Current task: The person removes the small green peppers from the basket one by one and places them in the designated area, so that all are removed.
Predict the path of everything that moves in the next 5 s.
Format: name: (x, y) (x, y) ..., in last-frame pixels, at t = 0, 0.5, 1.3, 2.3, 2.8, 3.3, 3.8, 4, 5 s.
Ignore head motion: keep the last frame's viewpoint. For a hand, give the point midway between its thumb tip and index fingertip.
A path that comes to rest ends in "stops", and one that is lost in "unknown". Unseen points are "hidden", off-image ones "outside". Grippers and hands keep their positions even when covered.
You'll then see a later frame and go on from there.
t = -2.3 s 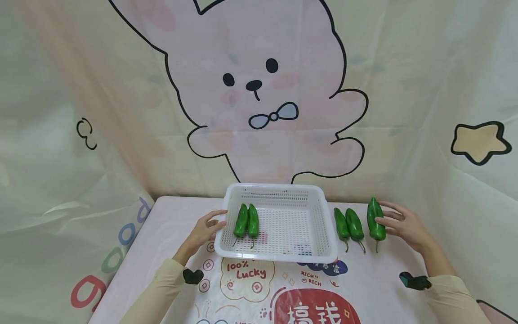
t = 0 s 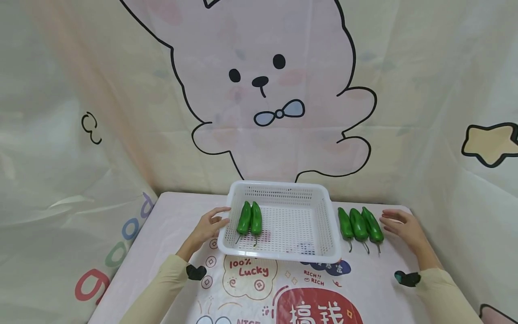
right hand: (388, 217) (375, 209) (338, 199) (301, 190) (288, 190) (280, 193) (270, 201) (268, 203) (258, 212)

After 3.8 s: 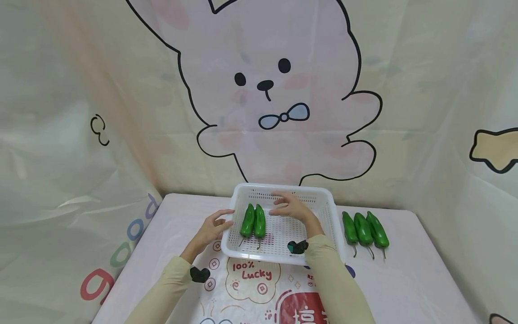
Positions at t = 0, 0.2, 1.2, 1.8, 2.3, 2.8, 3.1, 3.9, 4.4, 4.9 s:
small green pepper: (260, 222) (260, 222) (260, 223) (259, 223) (260, 221) (260, 217) (260, 212) (263, 205) (275, 199) (287, 200)
right hand: (274, 204) (272, 205) (261, 214) (259, 216) (261, 214) (262, 208) (263, 204) (266, 196) (278, 189) (290, 189)

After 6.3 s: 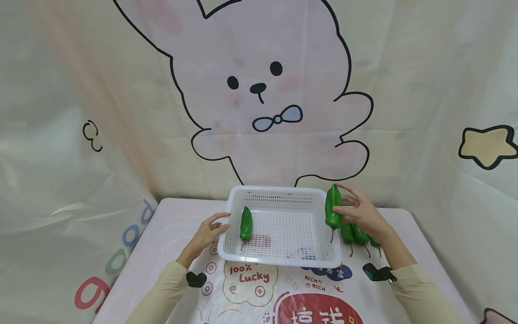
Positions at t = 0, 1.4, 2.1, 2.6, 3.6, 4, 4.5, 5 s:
small green pepper: (333, 208) (381, 225) (385, 225) (390, 226) (385, 228) stops
right hand: (340, 197) (388, 217) (392, 218) (396, 220) (391, 223) (394, 223) (400, 219) (392, 214)

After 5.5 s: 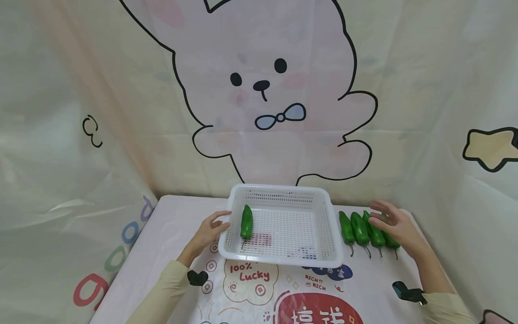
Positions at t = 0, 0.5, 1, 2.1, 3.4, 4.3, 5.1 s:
right hand: (377, 211) (348, 202) (322, 196) (284, 198) (255, 208) (248, 213) (246, 214)

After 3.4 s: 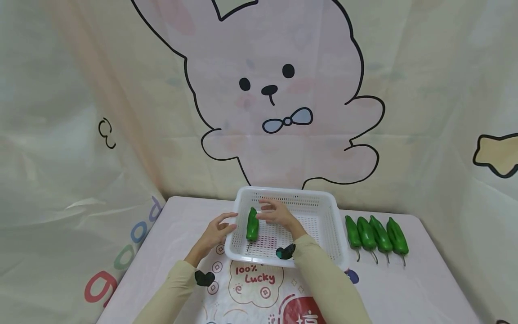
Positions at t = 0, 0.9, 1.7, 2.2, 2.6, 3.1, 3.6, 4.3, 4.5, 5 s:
small green pepper: (253, 226) (253, 225) (250, 226) (252, 220) (254, 212) (261, 206) (270, 202) (292, 205) (301, 206) (320, 210)
right hand: (261, 210) (254, 215) (252, 216) (255, 209) (258, 201) (266, 194) (275, 190) (297, 191) (305, 193) (326, 196)

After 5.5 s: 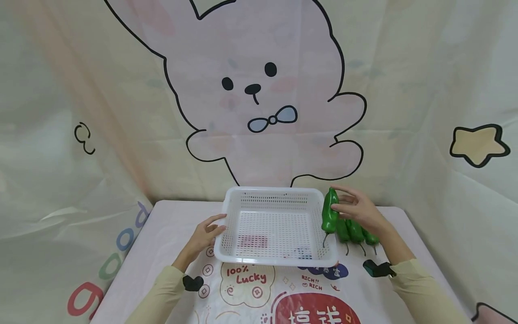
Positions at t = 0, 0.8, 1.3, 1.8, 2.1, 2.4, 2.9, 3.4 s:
small green pepper: (330, 212) (369, 226) (383, 232) (396, 229) (399, 230) (403, 229) (402, 232) (400, 234)
right hand: (337, 197) (376, 214) (388, 220) (399, 217) (400, 219) (403, 218) (402, 222) (402, 225)

